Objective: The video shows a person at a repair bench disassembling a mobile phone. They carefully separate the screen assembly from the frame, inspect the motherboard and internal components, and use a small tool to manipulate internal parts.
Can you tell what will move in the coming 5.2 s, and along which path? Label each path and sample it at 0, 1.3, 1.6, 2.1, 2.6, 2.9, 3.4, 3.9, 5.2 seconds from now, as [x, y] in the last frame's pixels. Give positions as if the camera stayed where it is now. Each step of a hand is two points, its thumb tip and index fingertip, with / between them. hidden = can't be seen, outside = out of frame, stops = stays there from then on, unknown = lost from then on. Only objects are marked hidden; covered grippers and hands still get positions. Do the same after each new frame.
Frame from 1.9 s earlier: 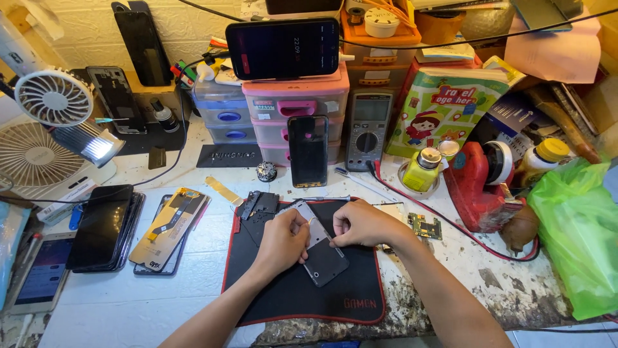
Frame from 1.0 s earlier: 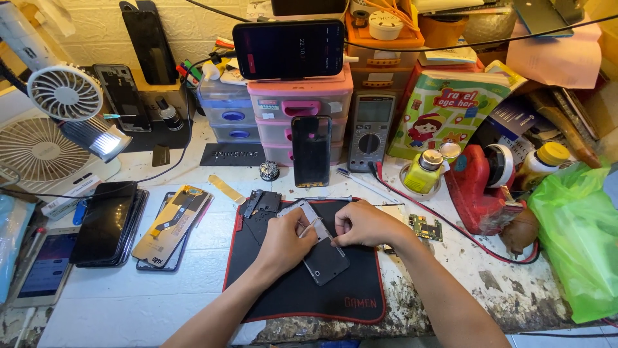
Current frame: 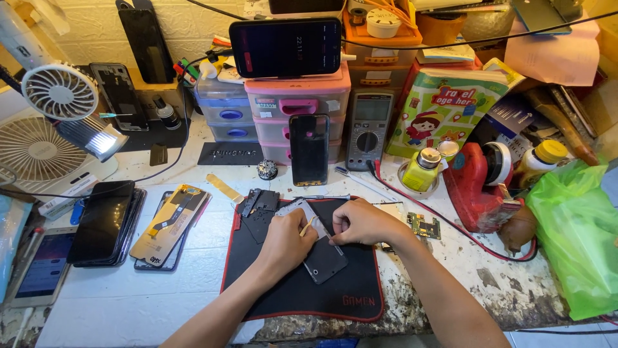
small thin metal tool: [307, 227] hidden hidden hidden [318, 242] [317, 241] [318, 242] hidden hidden
left hand: [307, 226]/[302, 233] [315, 236]/[309, 242] [315, 237]/[312, 241] [315, 238]/[313, 242] [315, 240]/[313, 243] [317, 240]/[313, 243] [320, 242]/[311, 244] [322, 246]/[314, 250] [324, 249]/[321, 244]
right hand: [330, 244]/[338, 239] [333, 243]/[339, 237] [334, 244]/[340, 237] [332, 244]/[340, 237] [336, 251]/[343, 238] [337, 251]/[344, 237] [337, 252]/[344, 236] [336, 253]/[345, 236] [316, 233]/[334, 221]

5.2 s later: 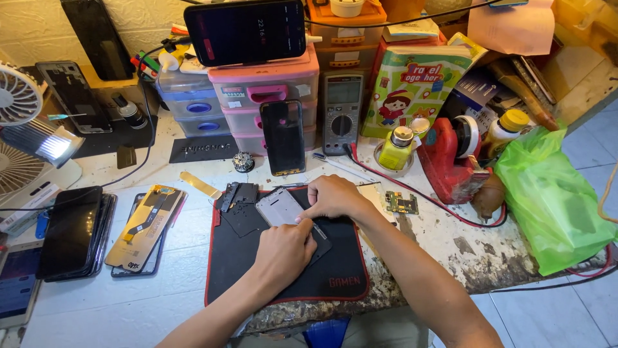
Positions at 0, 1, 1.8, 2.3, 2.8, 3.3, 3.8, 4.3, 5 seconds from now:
left hand: [306, 235]/[303, 231] [322, 249]/[311, 257] [317, 246]/[307, 248] [320, 248]/[309, 253] stops

